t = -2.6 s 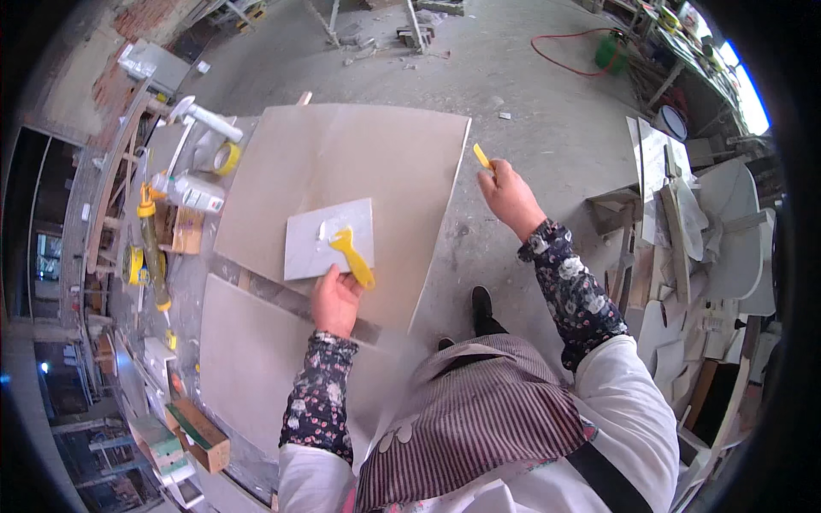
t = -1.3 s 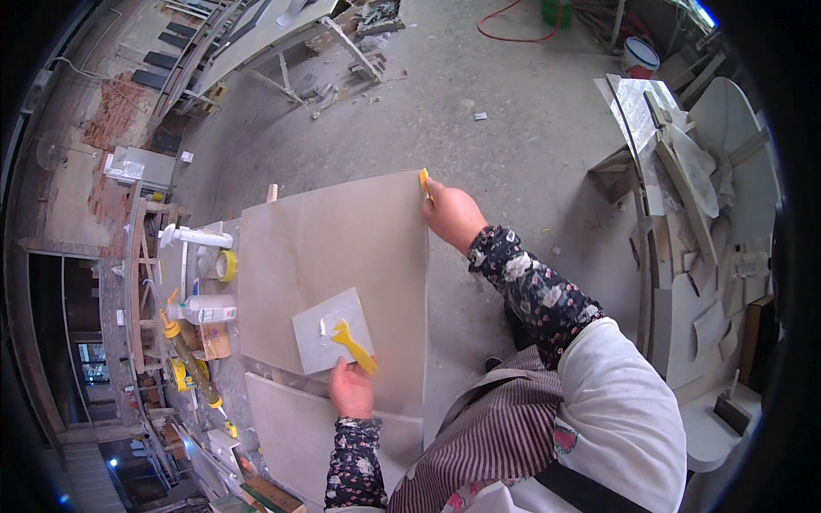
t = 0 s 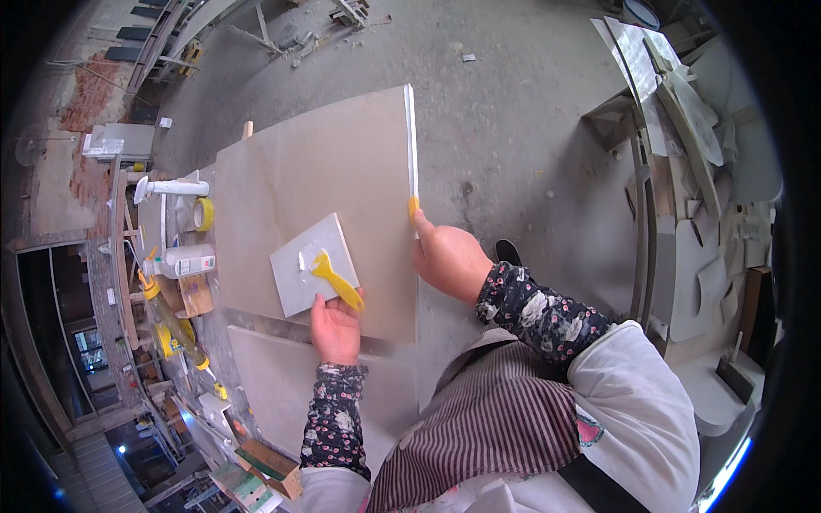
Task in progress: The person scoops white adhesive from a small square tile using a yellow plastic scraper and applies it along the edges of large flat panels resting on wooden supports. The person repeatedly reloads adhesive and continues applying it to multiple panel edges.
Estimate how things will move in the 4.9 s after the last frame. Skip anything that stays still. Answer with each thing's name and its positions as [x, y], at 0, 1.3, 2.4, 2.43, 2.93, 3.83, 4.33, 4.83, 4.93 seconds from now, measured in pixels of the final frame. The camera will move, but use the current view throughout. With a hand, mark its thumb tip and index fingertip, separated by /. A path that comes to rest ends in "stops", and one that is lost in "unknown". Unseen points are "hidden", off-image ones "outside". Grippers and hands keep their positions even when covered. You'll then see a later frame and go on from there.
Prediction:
small square white tile: [314, 265] [314, 263] [369, 432] [391, 443] [506, 393] [564, 281] [563, 212] [554, 192] [554, 186]
wide yellow plastic scraper: [335, 280] [334, 267] [422, 434] [441, 440] [541, 373] [585, 237] [577, 169] [573, 151] [573, 147]
narrow orange-yellow applicator: [414, 208] [417, 335] [405, 289] [403, 294] [398, 292] [392, 218] [391, 138] [390, 92] [389, 88]
left hand: [316, 297]/[329, 281] [314, 287]/[333, 269] [408, 468]/[383, 456] [434, 478]/[410, 469] [547, 403]/[528, 403] [605, 262]/[581, 279] [601, 189]/[584, 209] [597, 172]/[580, 187] [595, 167]/[577, 183]
right hand: [424, 245]/[422, 214] [431, 375]/[426, 341] [426, 242]/[406, 275] [420, 246]/[402, 280] [409, 248]/[395, 276] [389, 179]/[381, 207] [387, 104]/[383, 135] [392, 56]/[384, 83] [390, 50]/[382, 75]

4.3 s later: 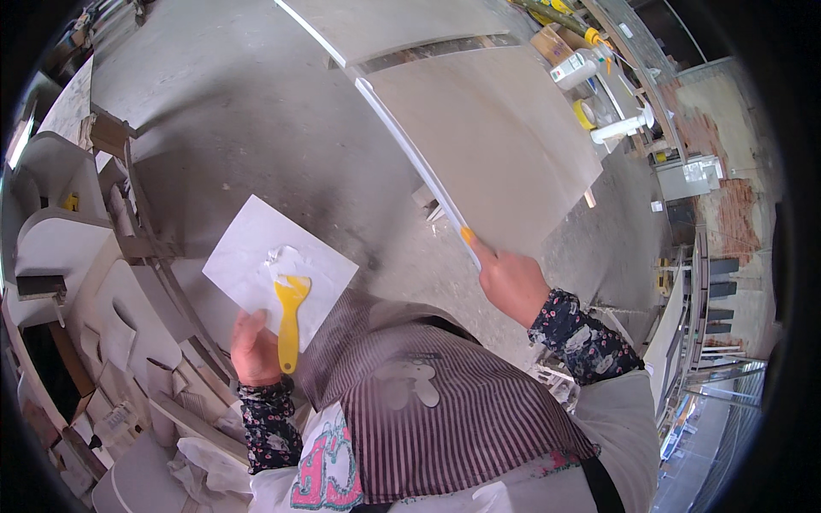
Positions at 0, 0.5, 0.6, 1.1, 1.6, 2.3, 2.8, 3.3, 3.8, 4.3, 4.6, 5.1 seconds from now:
small square white tile: [280, 269] [299, 278] [303, 283] [340, 255] [314, 257] [288, 282] [279, 281] [277, 263] [249, 217] [232, 174] [226, 161] [245, 146]
wide yellow plastic scraper: [290, 318] [304, 329] [306, 334] [373, 308] [417, 320] [515, 295] [513, 291] [502, 271] [468, 214] [427, 145] [396, 107] [349, 99]
narrow orange-yellow applicator: [467, 236] [491, 284] [493, 288] [429, 316] [432, 315] [543, 293] [541, 284] [532, 258] [499, 197] [456, 126] [424, 86] [383, 94]
left hand: [259, 315]/[262, 288] [271, 326]/[278, 301] [276, 329]/[283, 302] [339, 311]/[334, 286] [323, 307]/[314, 282] [291, 327]/[285, 306] [283, 325]/[277, 303] [282, 306]/[275, 285] [250, 259]/[247, 242] [224, 210]/[228, 195] [219, 196]/[221, 184] [229, 182]/[234, 167]
right hand: [488, 266]/[476, 235] [508, 320]/[501, 290] [513, 326]/[506, 298] [416, 338]/[420, 322] [428, 346]/[410, 332] [534, 302]/[522, 306] [532, 297]/[521, 299] [524, 276]/[507, 265] [492, 214]/[475, 211] [448, 140]/[435, 144] [414, 98]/[405, 106] [377, 105]/[364, 100]

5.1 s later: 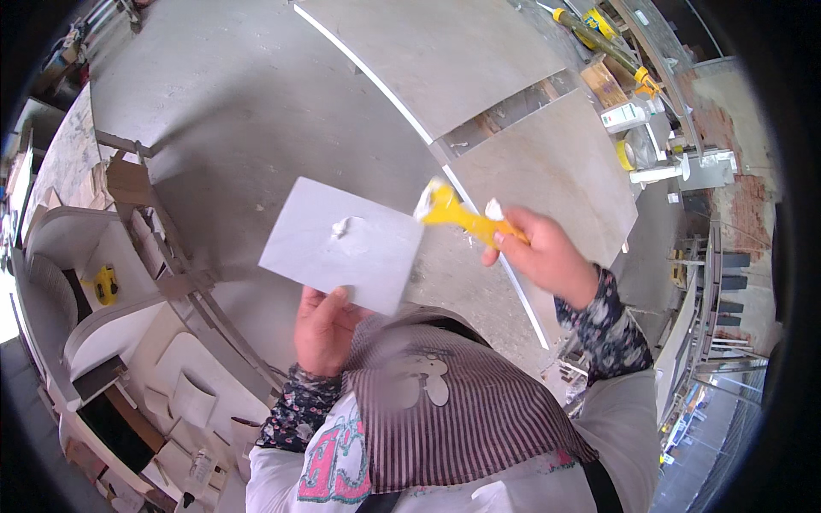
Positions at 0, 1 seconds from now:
small square white tile: [344, 245] [383, 212]
wide yellow plastic scraper: [467, 219] [504, 362]
narrow orange-yellow applicator: [502, 221] [505, 393]
left hand: [339, 291]/[335, 267] [349, 245]/[362, 217]
right hand: [499, 237]/[479, 218] [503, 378]/[504, 360]

